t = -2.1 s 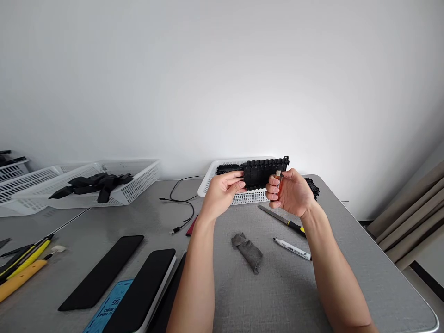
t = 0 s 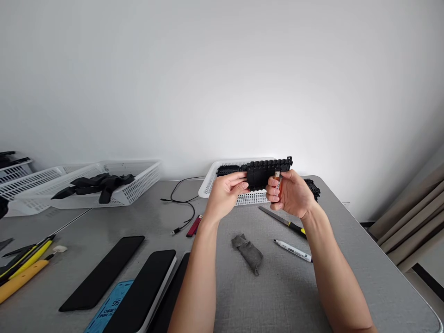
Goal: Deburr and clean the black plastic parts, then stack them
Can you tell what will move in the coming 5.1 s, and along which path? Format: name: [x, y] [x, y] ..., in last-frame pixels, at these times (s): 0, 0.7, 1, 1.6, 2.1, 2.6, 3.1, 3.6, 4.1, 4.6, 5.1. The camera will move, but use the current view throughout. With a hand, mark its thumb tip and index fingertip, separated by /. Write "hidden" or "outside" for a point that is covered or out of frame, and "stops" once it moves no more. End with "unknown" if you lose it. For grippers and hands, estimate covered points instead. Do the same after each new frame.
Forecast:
black plastic ribbed plate: [268, 172] [261, 169] [261, 164] [265, 183] [263, 177] [264, 176] [261, 177] [253, 177] [256, 172] [260, 176] [263, 173]
orange lighter: [280, 186] [300, 171] [293, 172] [289, 170] [271, 190] [268, 190] [271, 188] [275, 184] [287, 174] [298, 169] [256, 200]
left hand: [253, 181]/[253, 174] [248, 180]/[245, 172] [250, 180]/[246, 171] [256, 184]/[253, 174] [253, 185]/[251, 176] [258, 187]/[259, 179] [255, 186]/[254, 178] [248, 180]/[245, 173] [250, 179]/[246, 172] [250, 184]/[242, 179] [248, 183]/[245, 179]
right hand: [278, 175]/[280, 184] [292, 163]/[296, 172] [277, 167]/[289, 177] [274, 166]/[275, 173] [267, 177]/[269, 189] [263, 181]/[266, 191] [268, 178]/[269, 187] [272, 167]/[271, 184] [271, 171]/[280, 181] [286, 164]/[289, 170] [252, 186]/[253, 199]

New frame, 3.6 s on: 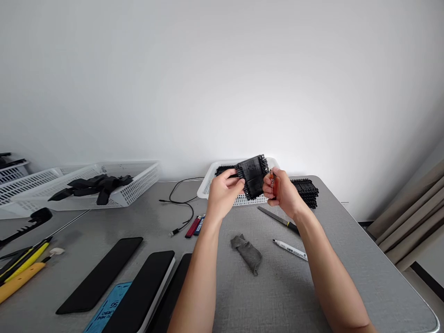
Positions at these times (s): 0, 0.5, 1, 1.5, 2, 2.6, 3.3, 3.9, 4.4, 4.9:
black plastic ribbed plate: [253, 177] [255, 172] [260, 176] [262, 173] [267, 176] [264, 174] [259, 174] [268, 175] [266, 173] [260, 174]
orange lighter: [274, 184] [286, 174] [297, 169] [256, 200] [258, 198] [262, 195] [283, 184] [260, 196] [264, 193] [284, 184]
left hand: [247, 180]/[244, 174] [249, 179]/[246, 172] [249, 184]/[242, 179] [248, 183]/[245, 179] [249, 184]/[250, 181] [249, 184]/[246, 179] [246, 181]/[241, 177] [252, 184]/[252, 180] [251, 183]/[249, 178] [247, 181]/[242, 176]
right hand: [271, 168]/[271, 184] [271, 171]/[279, 181] [285, 164]/[288, 170] [252, 186]/[253, 199] [255, 187]/[256, 198] [260, 184]/[262, 192] [284, 173]/[284, 181] [255, 184]/[257, 196] [262, 183]/[262, 192] [281, 174]/[282, 182]

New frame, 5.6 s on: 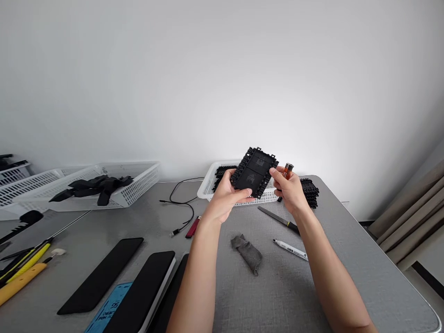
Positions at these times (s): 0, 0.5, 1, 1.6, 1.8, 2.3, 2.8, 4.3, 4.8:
black plastic ribbed plate: [254, 172] [266, 183] [260, 180] [261, 175] [262, 176] [260, 176] [250, 170] [256, 164] [266, 167]
orange lighter: [287, 173] [291, 173] [291, 170] [261, 193] [259, 193] [264, 189] [288, 181] hidden [258, 195]
left hand: [256, 190]/[244, 174] [255, 182]/[252, 176] [251, 184]/[248, 175] [252, 187]/[252, 174] [254, 189]/[254, 175] [253, 187]/[253, 175] [244, 178]/[236, 169] [246, 174]/[243, 170] [252, 181]/[250, 174]
right hand: [269, 169]/[277, 175] [273, 170]/[274, 173] [286, 166]/[286, 177] [261, 182]/[262, 191] [261, 182]/[262, 191] [267, 178]/[267, 186] [281, 166]/[284, 179] unknown

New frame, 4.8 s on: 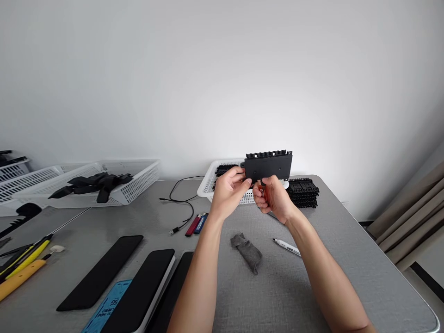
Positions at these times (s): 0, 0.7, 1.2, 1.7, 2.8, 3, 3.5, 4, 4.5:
black plastic ribbed plate: [268, 166] [271, 168] [257, 162] [262, 164] [242, 155] [247, 160] [254, 176] [252, 178] [254, 181]
orange lighter: [266, 193] [265, 196] [281, 187] [280, 188] [250, 217] [250, 224] [256, 225] stops
metal file with black and yellow handle: [279, 219] [279, 219] [279, 219] [279, 219] [279, 219] [279, 219] [283, 227] [297, 230] [293, 180]
left hand: [254, 180]/[251, 173] [253, 182]/[252, 176] [247, 178]/[242, 171] [248, 180]/[244, 173] [234, 169]/[227, 168] [236, 171]/[232, 167] [234, 184]/[238, 183] [232, 182]/[236, 183] [233, 184]/[239, 184]
right hand: [261, 182]/[262, 194] [262, 183]/[263, 194] [277, 173]/[279, 185] [276, 177]/[277, 186] [249, 222]/[252, 218] [252, 227]/[251, 220] [288, 225]/[288, 215] [305, 221]/[303, 230] [279, 178]/[283, 182]

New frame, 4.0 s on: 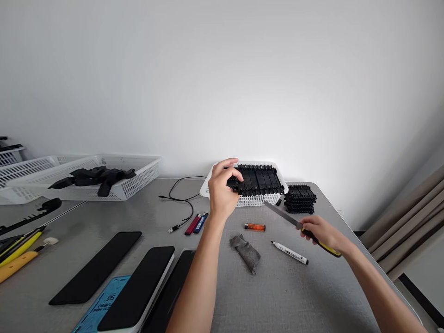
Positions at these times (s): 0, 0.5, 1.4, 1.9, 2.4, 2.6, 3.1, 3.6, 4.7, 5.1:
metal file with black and yellow handle: [300, 227] [302, 181] [306, 171] [304, 172] [253, 221] [250, 225] [287, 181] [279, 184] [290, 180] [291, 180]
left hand: [238, 182]/[242, 184] [238, 185]/[245, 185] [257, 182]/[252, 177] [255, 183]/[251, 180] [251, 180]/[245, 178] [252, 180]/[246, 178] [252, 181]/[248, 180] [254, 183]/[251, 183] [250, 181]/[246, 180] [250, 181]/[245, 178]
right hand: [302, 225]/[300, 234] [282, 181]/[284, 186] [279, 179]/[283, 184] [283, 178]/[284, 177] [249, 261]/[265, 191] [248, 265]/[260, 195] [277, 184]/[290, 199] [269, 187]/[285, 195] [279, 182]/[295, 195] [281, 181]/[298, 194]

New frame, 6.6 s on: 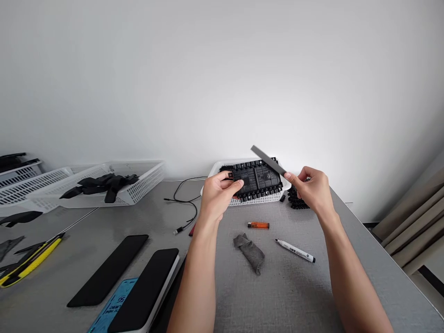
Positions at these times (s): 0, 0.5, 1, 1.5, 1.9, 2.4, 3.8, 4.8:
metal file with black and yellow handle: [285, 174] [288, 175] [301, 166] [308, 171] [293, 176] [290, 174] [273, 180] [282, 178]
left hand: [246, 181]/[241, 181] [246, 181]/[241, 179] [251, 184]/[246, 184] [252, 184]/[246, 181] [253, 176]/[249, 174] [254, 185]/[253, 178] [251, 184]/[249, 176] [246, 180]/[240, 173]
right hand: [285, 174]/[303, 188] [287, 173]/[303, 188] [296, 165]/[303, 175] [292, 168]/[296, 174] [276, 178]/[286, 186] [281, 171]/[283, 184] [272, 180]/[280, 199] [280, 172]/[283, 191]

